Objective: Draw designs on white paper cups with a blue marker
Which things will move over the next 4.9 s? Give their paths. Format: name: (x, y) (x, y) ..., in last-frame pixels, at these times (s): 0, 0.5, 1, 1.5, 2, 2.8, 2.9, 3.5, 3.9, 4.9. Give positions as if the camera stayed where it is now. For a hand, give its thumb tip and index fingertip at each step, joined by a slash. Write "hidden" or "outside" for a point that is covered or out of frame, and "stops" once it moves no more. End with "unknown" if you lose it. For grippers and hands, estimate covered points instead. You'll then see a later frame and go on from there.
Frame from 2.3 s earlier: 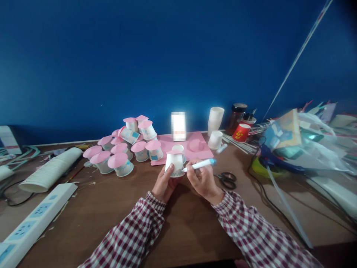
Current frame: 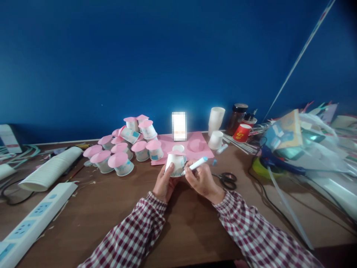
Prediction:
white and blue marker: (196, 165) (198, 168) (197, 165) (199, 164) (199, 165) (200, 165) (198, 165) (207, 163) (196, 168) (193, 168)
left hand: (174, 163)/(178, 158) (175, 163)/(178, 158) (175, 163)/(178, 158) (176, 164)/(178, 158) (175, 164)/(178, 158) (175, 164)/(178, 158) (175, 163)/(178, 158) (172, 163)/(177, 159) (165, 162)/(172, 155) (176, 172)/(173, 163)
right hand: (186, 168)/(186, 172) (187, 170)/(185, 172) (187, 169)/(186, 172) (189, 168)/(187, 170) (189, 168)/(187, 170) (189, 167)/(187, 171) (189, 168)/(187, 171) (197, 161)/(193, 166) (189, 164)/(188, 155) (187, 166)/(185, 156)

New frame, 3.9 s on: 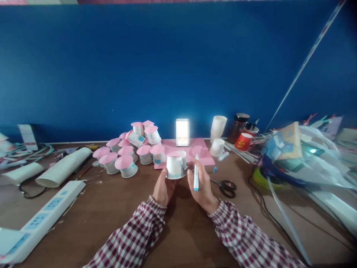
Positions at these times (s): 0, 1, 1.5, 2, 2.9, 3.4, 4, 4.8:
white paper cup with pink roof: (176, 165) (177, 171) (168, 172) (165, 173) (163, 161) (160, 167) (174, 197) (174, 175)
white and blue marker: (196, 174) (193, 175) (196, 174) (196, 175) (198, 171) (195, 167) (189, 153) (192, 174)
left hand: (168, 166)/(174, 161) (178, 177)/(175, 168) (161, 175)/(170, 172) (156, 172)/(169, 170) (156, 163)/(165, 161) (152, 166)/(162, 164) (166, 192)/(182, 190) (168, 171)/(176, 169)
right hand: (190, 170)/(189, 161) (188, 172)/(186, 163) (191, 171)/(191, 161) (191, 171)/(191, 162) (193, 168)/(194, 158) (189, 166)/(191, 155) (183, 154)/(186, 144) (185, 171)/(188, 160)

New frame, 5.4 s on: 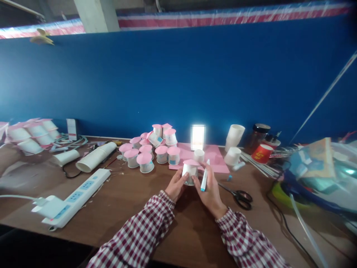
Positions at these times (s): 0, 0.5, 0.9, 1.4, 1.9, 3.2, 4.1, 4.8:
white and blue marker: (205, 177) (209, 175) (209, 176) (207, 177) (204, 179) (204, 178) (204, 178) (212, 182)
right hand: (195, 176)/(202, 162) (200, 172)/(205, 162) (201, 173)/(206, 161) (201, 174)/(204, 163) (197, 175)/(200, 164) (196, 175)/(200, 165) (197, 176)/(199, 166) (203, 178)/(199, 172)

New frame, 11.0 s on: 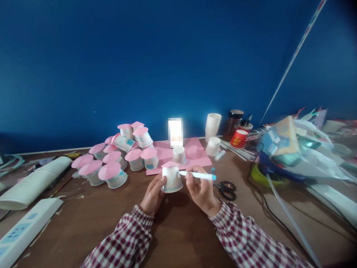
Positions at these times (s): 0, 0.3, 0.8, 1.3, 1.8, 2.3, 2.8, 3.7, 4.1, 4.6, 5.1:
white and blue marker: (198, 175) (200, 175) (199, 176) (198, 177) (199, 175) (198, 176) (200, 176) (192, 184) (192, 183) (193, 182) (194, 180)
right hand: (188, 174)/(187, 175) (189, 174)/(188, 175) (188, 176)/(187, 175) (188, 177)/(187, 175) (188, 175)/(187, 174) (188, 176)/(187, 175) (188, 175)/(188, 175) (182, 182)/(180, 180) (183, 182)/(180, 179) (183, 180)/(180, 180) (185, 179)/(182, 178)

